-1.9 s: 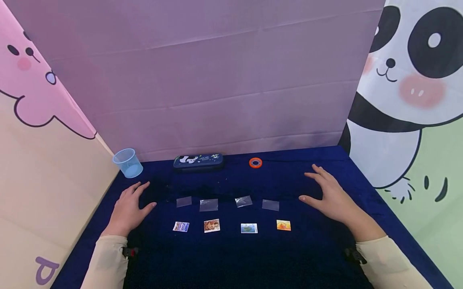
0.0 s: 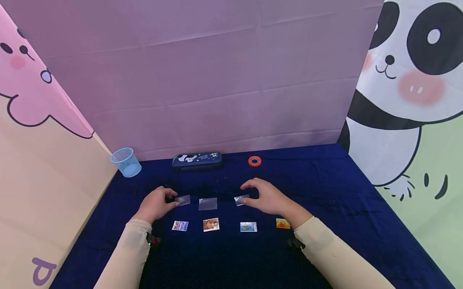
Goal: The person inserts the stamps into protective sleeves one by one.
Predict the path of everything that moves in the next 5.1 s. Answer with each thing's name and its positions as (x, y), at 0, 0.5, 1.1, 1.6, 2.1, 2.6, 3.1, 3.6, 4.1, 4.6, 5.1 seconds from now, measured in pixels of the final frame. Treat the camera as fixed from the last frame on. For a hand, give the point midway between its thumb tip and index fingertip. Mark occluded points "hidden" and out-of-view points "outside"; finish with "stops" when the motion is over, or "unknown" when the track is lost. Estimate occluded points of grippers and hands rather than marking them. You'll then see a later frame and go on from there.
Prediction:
blue-purple stamp: (180, 226) (180, 226) (180, 226) (180, 226) (180, 226) (180, 226) (180, 226) (181, 224) (185, 224) (195, 214) (217, 210)
small clear plastic sleeve: (183, 200) (179, 202) (162, 202) (155, 201) (150, 201) (147, 200) (146, 199) (147, 199) stops
left hand: (189, 198) (182, 199) (167, 203) (162, 201) (159, 200) stops
right hand: (250, 192) (241, 194) (230, 198) (221, 203) (207, 208) (195, 215) (190, 217) (192, 219) (196, 217) (207, 210) (228, 206)

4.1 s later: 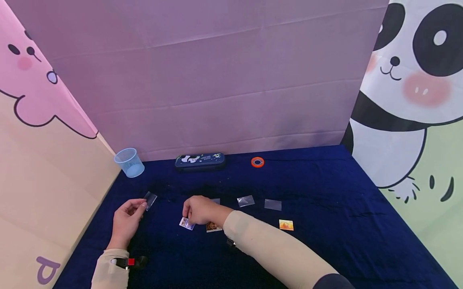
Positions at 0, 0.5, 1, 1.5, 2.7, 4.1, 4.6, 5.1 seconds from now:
blue-purple stamp: (187, 224) (197, 214) (219, 211) (244, 210) (260, 214) (255, 214) stops
small clear plastic sleeve: (150, 200) (151, 201) (152, 202) (162, 195) (231, 211) (238, 218) stops
left hand: (158, 200) (158, 200) (160, 199) (169, 196) (234, 209) (242, 216) stops
right hand: (198, 217) (210, 211) (230, 206) (253, 206) (270, 210) (267, 212) (266, 214) (266, 216)

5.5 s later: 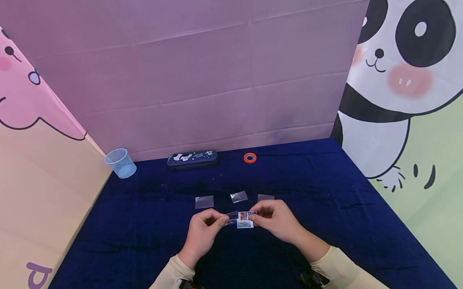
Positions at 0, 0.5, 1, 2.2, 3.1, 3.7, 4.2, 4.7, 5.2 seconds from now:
small clear plastic sleeve: (232, 218) (233, 218) (235, 217) (237, 217) (239, 218) (240, 220) stops

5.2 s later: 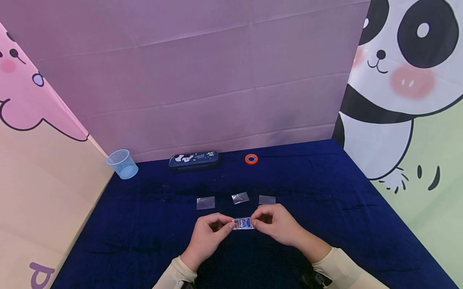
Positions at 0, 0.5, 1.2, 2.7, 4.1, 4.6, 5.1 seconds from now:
blue-purple stamp: (243, 223) (243, 224) (220, 207) (173, 200) (170, 205) stops
small clear plastic sleeve: (242, 223) (242, 224) (220, 207) (173, 200) (170, 205) stops
left hand: (243, 220) (243, 219) (223, 206) (177, 197) (176, 202) stops
right hand: (260, 220) (259, 220) (258, 216) (228, 217) (220, 220) stops

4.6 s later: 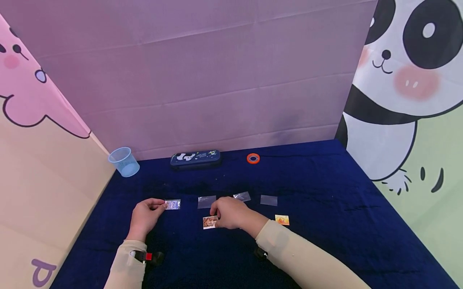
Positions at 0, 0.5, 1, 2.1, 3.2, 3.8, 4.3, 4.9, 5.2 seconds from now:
brown-orange stamp: (210, 222) (210, 222) (213, 220) (244, 208) (256, 205) (252, 205) (251, 204) stops
larger clear plastic sleeve: (207, 202) (207, 202) (207, 202) (207, 202) (219, 203) (235, 206) stops
left hand: (177, 201) (176, 202) (178, 199) (210, 198) (224, 197) (237, 202) stops
right hand: (223, 219) (225, 218) (228, 216) (256, 203) (266, 201) (264, 201) (264, 199) stops

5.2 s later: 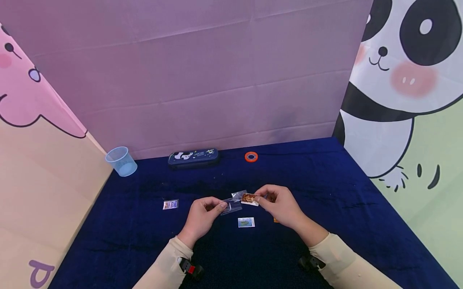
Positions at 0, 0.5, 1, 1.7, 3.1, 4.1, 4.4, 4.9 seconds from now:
right hand: (263, 196) (262, 197) (262, 197) (262, 200) (260, 203) stops

